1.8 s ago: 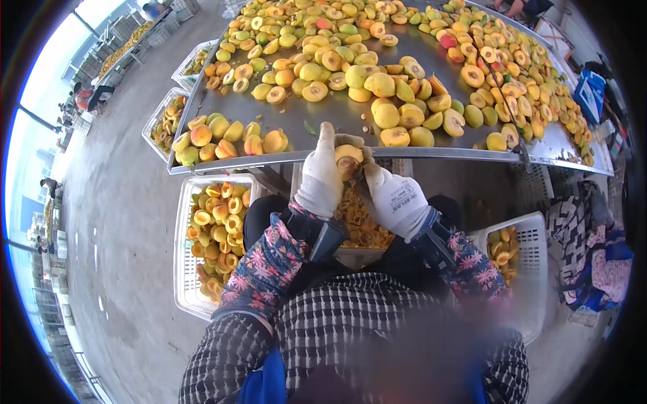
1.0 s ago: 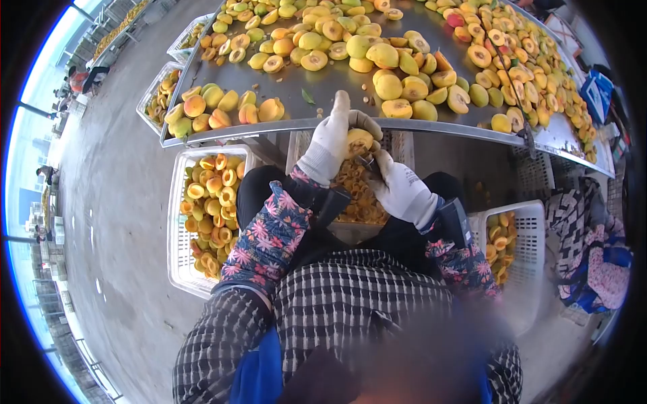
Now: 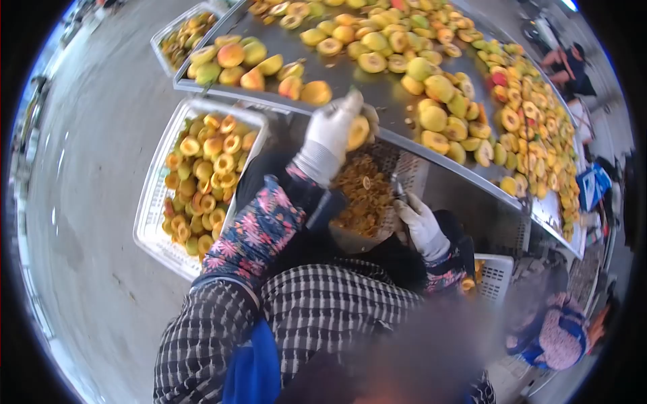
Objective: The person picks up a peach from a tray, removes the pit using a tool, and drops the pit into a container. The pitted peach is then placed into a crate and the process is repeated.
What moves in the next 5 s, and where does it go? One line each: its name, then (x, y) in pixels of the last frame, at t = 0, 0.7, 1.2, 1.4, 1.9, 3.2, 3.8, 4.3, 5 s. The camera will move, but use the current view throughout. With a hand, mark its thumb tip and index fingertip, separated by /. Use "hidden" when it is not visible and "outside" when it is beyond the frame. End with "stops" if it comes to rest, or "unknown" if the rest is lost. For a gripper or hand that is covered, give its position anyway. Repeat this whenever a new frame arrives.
metal pitting tool: (398, 189) (375, 192) (363, 194) hidden hidden (356, 199) (356, 205) (350, 201) hidden
yellow peach half: (357, 132) (216, 160) hidden hidden hidden hidden hidden hidden hidden
left hand: (350, 94)/(366, 114) (220, 162)/(218, 153) (259, 140)/(265, 133) (283, 146)/(286, 140) (297, 138)/(305, 131) (234, 123)/(224, 115) (183, 218)/(179, 213) (239, 164)/(229, 140) (205, 180)/(202, 170)
right hand: (401, 200)/(392, 205) (377, 207)/(390, 211) (357, 202)/(360, 204) (365, 214)/(365, 211) (357, 203)/(359, 196) (360, 217)/(350, 207) (350, 214)/(359, 206) (347, 208)/(354, 203) (352, 219)/(359, 217)

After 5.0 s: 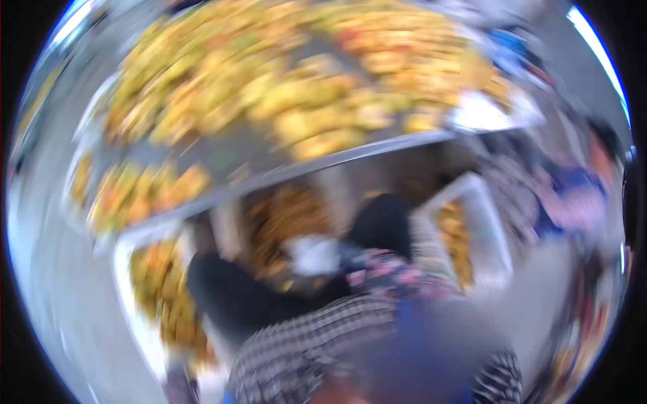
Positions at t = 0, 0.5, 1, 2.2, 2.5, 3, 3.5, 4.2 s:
metal pitting tool: hidden hidden hidden (286, 249) (340, 151) (336, 99) (345, 66) (317, 112)
yellow peach half: hidden hidden hidden hidden hidden hidden (342, 118) (298, 155)
left hand: (171, 304)/(163, 297) (143, 274)/(135, 268) (162, 341)/(151, 336) (172, 351)/(162, 348) (128, 311)/(116, 305) (262, 157)/(254, 137) (271, 143)/(258, 125) (264, 128)/(299, 128)
right hand: (294, 263)/(300, 256) (314, 248)/(315, 233) (302, 246)/(300, 238) (284, 255)/(289, 242) (334, 159)/(337, 148) (339, 105)/(341, 106) (336, 72)/(347, 68) (306, 139)/(312, 123)

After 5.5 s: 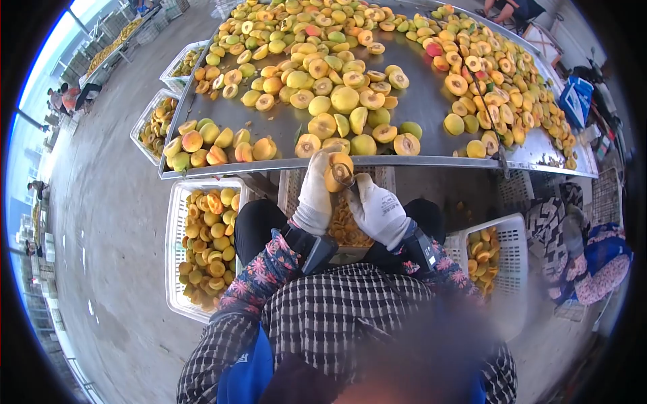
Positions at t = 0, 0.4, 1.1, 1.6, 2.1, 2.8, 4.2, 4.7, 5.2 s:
metal pitting tool: (351, 182) (353, 186) (361, 189) (360, 193) (347, 201) (349, 205) (358, 217) (333, 181) (337, 190)
yellow peach half: (339, 172) (340, 174) (346, 179) (347, 182) (340, 183) (345, 185) hidden hidden hidden
yellow peach half: (307, 145) (307, 145) (307, 145) (307, 145) (307, 145) (307, 145) (305, 136) (320, 164) (325, 174)
left hand: (320, 154)/(338, 150) (323, 152)/(340, 151) (327, 150)/(347, 154) (329, 154)/(349, 157) (326, 159)/(342, 164) (339, 157)/(352, 167) (313, 134)/(303, 123) (295, 142)/(318, 139) (309, 152)/(328, 154)
right hand: (351, 194)/(357, 183) (353, 195)/(359, 186) (360, 201)/(368, 190) (359, 206)/(364, 190) (345, 210)/(349, 204) (356, 202)/(345, 221) (356, 225)/(358, 209) (332, 194)/(341, 183) (331, 204)/(342, 193)

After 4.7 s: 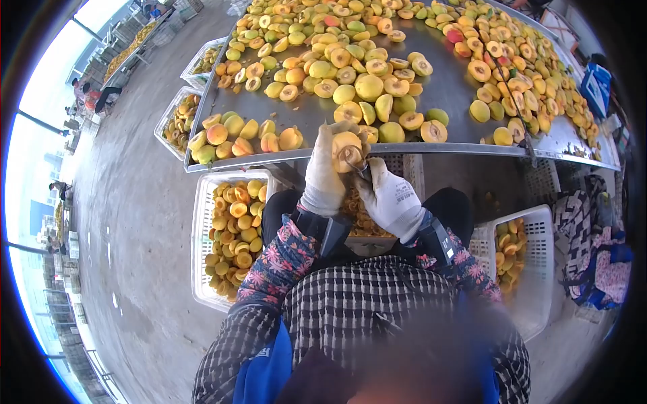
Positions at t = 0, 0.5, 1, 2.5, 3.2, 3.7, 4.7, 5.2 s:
metal pitting tool: (360, 168) (364, 177) (371, 177) (368, 182) (367, 189) (382, 200) (381, 209) (379, 209)
yellow peach half: (347, 150) (353, 161) (354, 160) (356, 168) (363, 176) (322, 167) hidden hidden
yellow peach half: (348, 113) (348, 113) (348, 113) (348, 113) (348, 113) (348, 113) (264, 105) hidden
left hand: (320, 128)/(344, 126) (335, 138)/(354, 140) (333, 144)/(349, 135) (332, 140)/(364, 153) (352, 142)/(367, 160) (310, 139)/(322, 151) (278, 112)/(259, 100) (319, 112)/(311, 100)
right hand: (359, 181)/(368, 169) (359, 191)/(370, 180) (368, 191)/(373, 177) (369, 193)/(373, 186) (372, 192)/(364, 208) (390, 199)/(379, 213) (384, 218)/(377, 198) (380, 217)/(377, 200)

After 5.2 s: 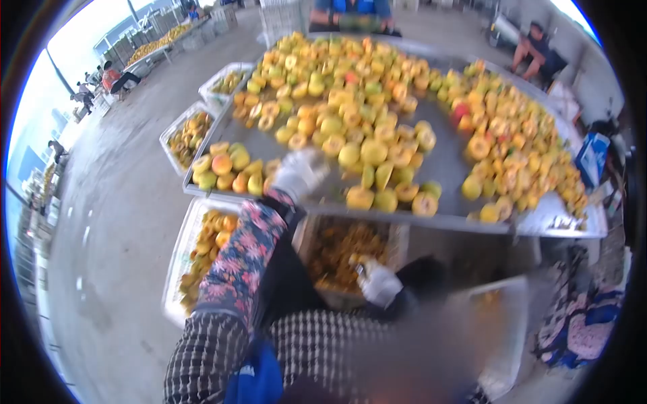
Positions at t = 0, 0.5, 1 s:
metal pitting tool: (361, 269) (362, 263) (364, 214)
left hand: (323, 169)/(318, 155) (355, 177)/(355, 166) (323, 173)/(353, 173)
right hand: (360, 276)/(360, 260) (363, 274)/(366, 258) (364, 232)/(372, 212)

